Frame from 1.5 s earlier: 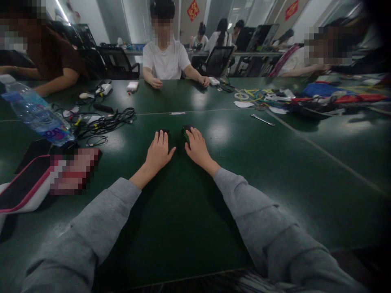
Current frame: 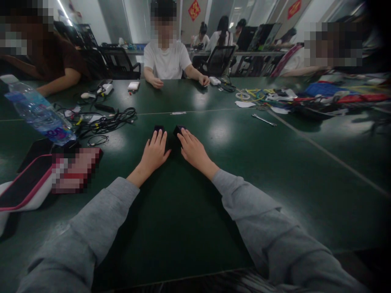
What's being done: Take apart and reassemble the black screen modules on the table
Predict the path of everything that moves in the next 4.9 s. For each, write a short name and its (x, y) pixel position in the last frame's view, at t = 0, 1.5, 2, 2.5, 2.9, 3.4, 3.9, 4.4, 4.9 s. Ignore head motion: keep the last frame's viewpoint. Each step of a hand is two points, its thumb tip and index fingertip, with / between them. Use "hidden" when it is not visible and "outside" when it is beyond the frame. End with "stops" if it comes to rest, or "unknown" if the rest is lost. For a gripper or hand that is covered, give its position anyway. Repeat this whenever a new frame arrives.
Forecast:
black plastic module casing: (180, 133) (181, 136) (182, 136) (182, 136) (183, 136) (188, 134) (192, 133) (199, 122) (204, 131)
left hand: (169, 149)/(166, 132) (168, 148)/(155, 127) (166, 150)/(156, 135) stops
right hand: (183, 148)/(177, 134) (181, 144)/(187, 127) (179, 146)/(191, 128) (180, 146)/(186, 133) (182, 145)/(188, 133) (186, 143)/(192, 134) (189, 141)/(196, 133) (194, 133)/(205, 122) (201, 137)/(208, 129)

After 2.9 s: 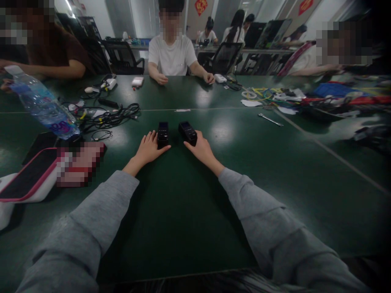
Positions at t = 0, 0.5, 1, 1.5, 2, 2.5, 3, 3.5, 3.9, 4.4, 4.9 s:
black plastic module casing: (188, 133) (193, 132) (197, 131) (205, 120) (209, 129) stops
right hand: (186, 143)/(192, 131) (190, 141)/(197, 132) (193, 139)/(201, 131) (200, 130)/(210, 120) (205, 136)/(213, 127) (207, 134)/(216, 126) (197, 135)/(197, 126) (194, 137)/(193, 133) (197, 134)/(196, 131) (205, 129)/(204, 126) (205, 129)/(205, 126)

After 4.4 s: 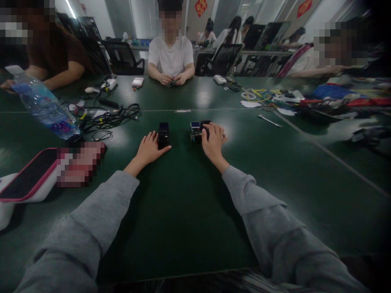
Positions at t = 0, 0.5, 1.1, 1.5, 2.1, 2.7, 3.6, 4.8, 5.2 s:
black plastic module casing: (163, 134) (166, 134) (174, 132) (175, 132) (176, 128) (161, 129) stops
left hand: (171, 147)/(160, 134) (174, 144)/(160, 133) (183, 142)/(167, 131) (183, 140)/(168, 122) (183, 138)/(174, 121) (167, 138)/(158, 124) (173, 143)/(176, 135) (172, 142)/(171, 130) (172, 142)/(171, 130)
right hand: (206, 130)/(204, 126) (206, 130)/(205, 126) (206, 130)/(205, 126) (205, 130)/(204, 126) (206, 130)/(204, 127) (206, 130)/(205, 127) (198, 135)/(196, 128) (197, 136)/(194, 132) (196, 135)/(193, 132)

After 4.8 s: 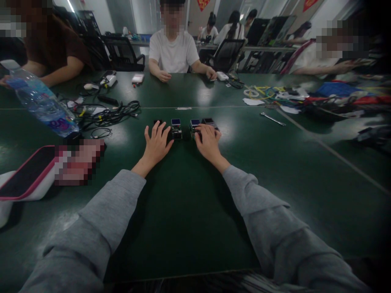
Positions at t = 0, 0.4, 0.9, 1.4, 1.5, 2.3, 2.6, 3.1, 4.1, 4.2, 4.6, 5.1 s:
left hand: (173, 140)/(171, 127) (173, 140)/(172, 127) (173, 141)/(176, 130) (173, 141)/(175, 131) (173, 141)/(175, 131) (172, 141)/(176, 132) (171, 140)/(173, 130) (168, 140)/(171, 129) (176, 144)/(185, 136) (176, 144)/(185, 137) (174, 143)/(182, 136) (176, 142)/(179, 131)

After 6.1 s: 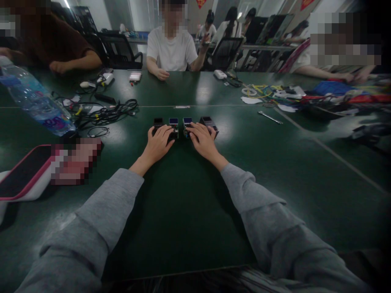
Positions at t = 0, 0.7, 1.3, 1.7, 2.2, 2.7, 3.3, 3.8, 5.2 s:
black plastic module casing: (208, 125) (208, 125) (208, 125) (205, 127) (202, 126) (198, 127) (196, 128) (196, 128) (203, 126)
left hand: (173, 140)/(175, 129) (172, 138)/(175, 130) (175, 138)/(174, 130) (162, 129)/(161, 123) (158, 129)/(158, 123) (158, 128)/(159, 123) (154, 127)/(158, 125) stops
right hand: (192, 133)/(187, 129) (190, 135)/(185, 129) (190, 136)/(184, 127) (205, 129)/(206, 118) (202, 133)/(202, 121) (197, 134)/(197, 124) (200, 130)/(195, 126) (199, 130)/(195, 125) (202, 128)/(207, 121)

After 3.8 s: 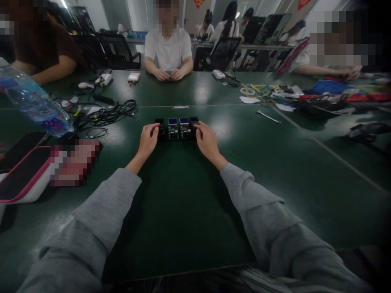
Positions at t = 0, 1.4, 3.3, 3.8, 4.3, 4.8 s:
black plastic module casing: (195, 128) (202, 126) (369, 192) (350, 191) stops
right hand: (198, 130)/(194, 126) (201, 128)/(206, 121) (305, 166)/(328, 147) (183, 144)/(181, 133) (194, 137)/(195, 132) (193, 135)/(198, 131)

